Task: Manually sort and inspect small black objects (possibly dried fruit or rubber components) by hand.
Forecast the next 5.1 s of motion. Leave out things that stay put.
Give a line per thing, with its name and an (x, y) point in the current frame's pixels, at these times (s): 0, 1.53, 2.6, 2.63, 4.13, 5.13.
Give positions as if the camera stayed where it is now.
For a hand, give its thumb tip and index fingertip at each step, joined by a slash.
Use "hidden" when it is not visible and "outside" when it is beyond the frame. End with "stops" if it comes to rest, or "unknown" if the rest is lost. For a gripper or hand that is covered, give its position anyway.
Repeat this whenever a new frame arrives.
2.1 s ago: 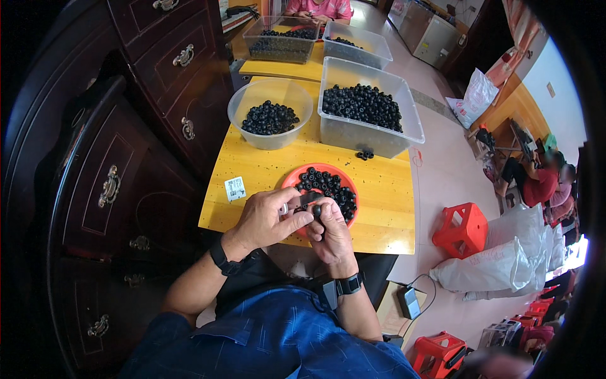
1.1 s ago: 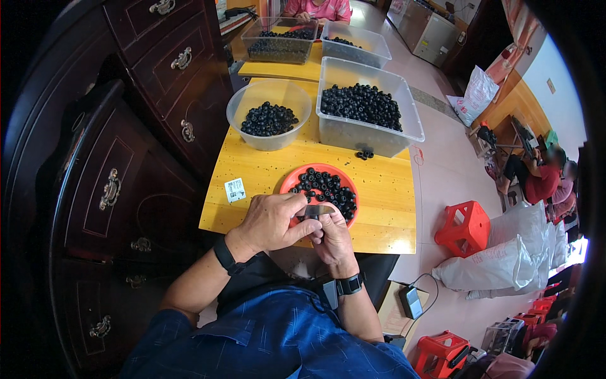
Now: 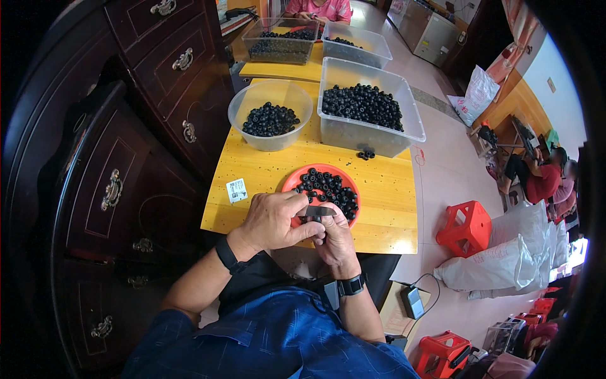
small dark-bladed knife: (317, 211) (311, 204) (320, 193) (315, 183) (312, 205) (303, 196)
left hand: (323, 228)/(298, 215) (315, 220)/(306, 211) (312, 201)/(306, 197) (309, 189)/(303, 186) (311, 217)/(303, 214) (313, 213)/(310, 214)

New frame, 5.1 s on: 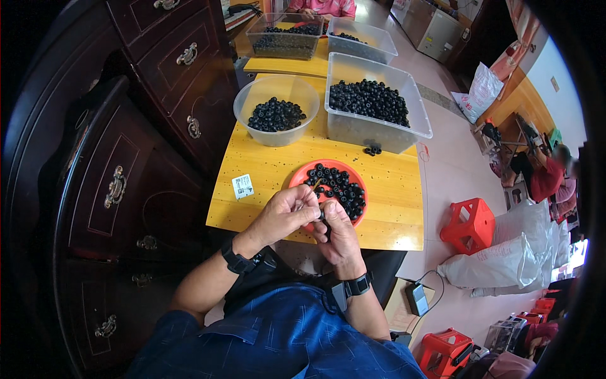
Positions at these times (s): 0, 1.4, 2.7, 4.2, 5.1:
small dark-bladed knife: (311, 191) (319, 203) (319, 172) (315, 204) (317, 207)
left hand: (321, 209)/(318, 210) (324, 215)/(307, 211) (309, 182)/(309, 165) (317, 217)/(301, 206) (322, 219)/(300, 209)
right hand: (332, 204)/(325, 209) (334, 201)/(330, 206) (347, 194)/(328, 187) (328, 206)/(326, 207) (325, 210)/(322, 209)

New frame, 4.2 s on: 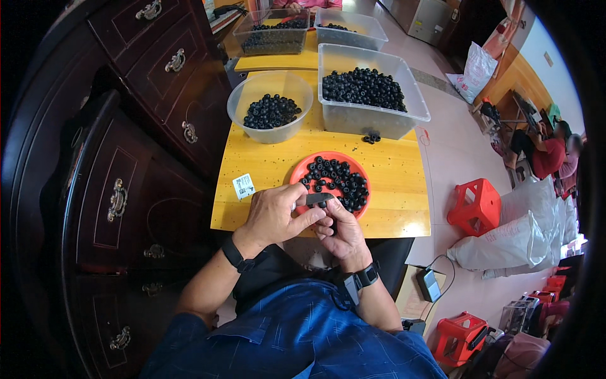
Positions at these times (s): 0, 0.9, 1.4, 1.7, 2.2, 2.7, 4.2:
left hand: (320, 211)/(303, 201) (325, 213)/(303, 204) (323, 212)/(302, 202) (324, 213)/(302, 203) (325, 211)/(302, 201) (326, 212)/(302, 205) (298, 150)/(294, 133)
right hand: (331, 198)/(328, 200) (327, 203)/(325, 202) (329, 200)/(327, 202) (328, 200)/(324, 200) (329, 200)/(326, 199) (330, 203)/(328, 201) (344, 189)/(327, 186)

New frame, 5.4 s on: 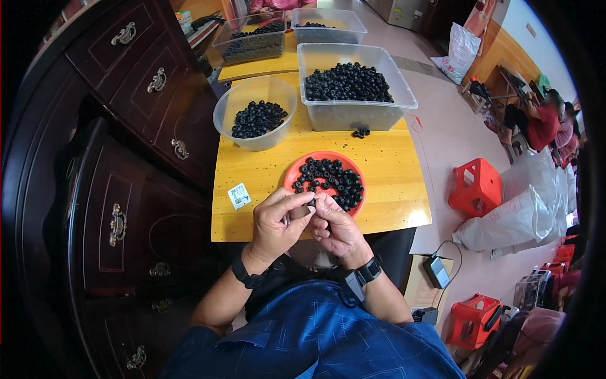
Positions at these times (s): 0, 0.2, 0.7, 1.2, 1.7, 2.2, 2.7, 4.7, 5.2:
small dark-bladed knife: (287, 219) (287, 221) (302, 196) (306, 193) (311, 201) (306, 204) (281, 194) (249, 214) (261, 216)
small round black piece: (312, 202) (313, 201) (314, 203) (314, 204) (312, 209) (310, 207) (302, 193) (263, 188) (275, 190)
left hand: (308, 210)/(310, 196) (309, 208)/(309, 199) (305, 212)/(296, 205) (305, 203)/(297, 202) (313, 219)/(301, 205) (314, 211)/(299, 210) (303, 192)/(300, 188) (251, 177)/(253, 178) (273, 177)/(269, 178)
right hand: (322, 198)/(316, 201) (322, 199)/(318, 201) (324, 201)/(318, 196) (324, 201)/(317, 197) (323, 204)/(316, 201) (314, 204)/(309, 197) (311, 190)/(311, 194) unknown

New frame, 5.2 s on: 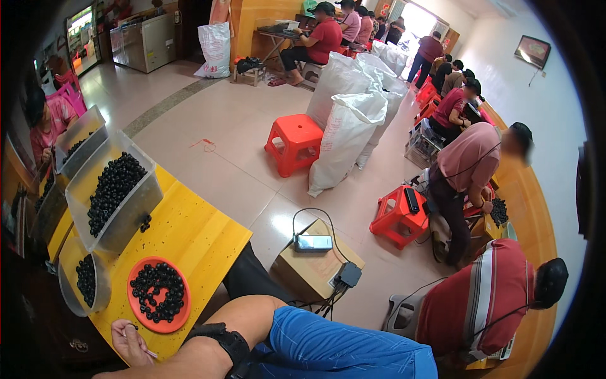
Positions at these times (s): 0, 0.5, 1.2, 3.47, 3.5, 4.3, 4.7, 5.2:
small dark-bladed knife: (148, 352) (113, 326) (73, 285) hidden hidden (161, 295) (158, 305) (143, 333)
small round black piece: hidden hidden hidden (181, 223) (181, 225) (171, 279) (168, 311) (169, 320)
left hand: (124, 322)/(125, 323) (130, 328)/(129, 327) (83, 289)/(77, 290) (240, 313)/(233, 318) (236, 313)/(230, 318) (171, 302)/(161, 294) (172, 314)/(162, 310) (161, 338)/(160, 336)

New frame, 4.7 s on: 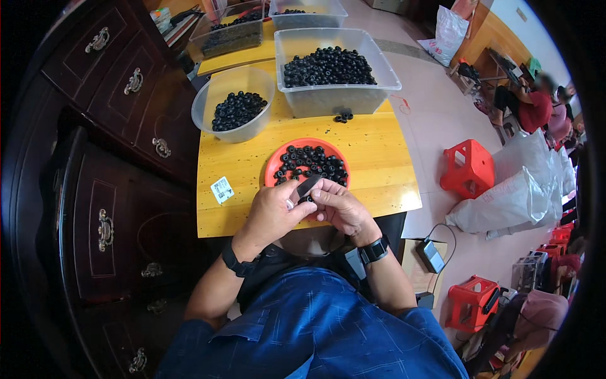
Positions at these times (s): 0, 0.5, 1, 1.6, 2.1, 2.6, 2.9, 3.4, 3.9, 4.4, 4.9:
small dark-bladed knife: (306, 186) (275, 195) (294, 209) (296, 201) (292, 195) (294, 185) (294, 184) (290, 187) (219, 101) (264, 180) (272, 183)
small round black piece: (310, 198) (309, 207) (305, 215) (299, 207) (297, 202) (297, 194) (296, 192) (293, 193) hidden hidden hidden
left hand: (310, 203)/(304, 193) (292, 215)/(288, 211) (302, 229)/(288, 211) (304, 216)/(290, 204) (302, 208)/(284, 205) (301, 199)/(288, 188) (301, 196)/(291, 184) (299, 199)/(288, 193) (231, 119)/(221, 119) (272, 190)/(262, 189) (277, 197)/(264, 202)
right hand: (316, 190)/(314, 191) (315, 200)/(306, 197) (311, 206)/(301, 201) (307, 199)/(298, 198) (304, 193)/(299, 194) (305, 186)/(296, 183) (302, 183)/(295, 182) (302, 185)/(297, 186) (327, 181)/(331, 169) (325, 177)/(330, 160) (298, 185)/(313, 158)

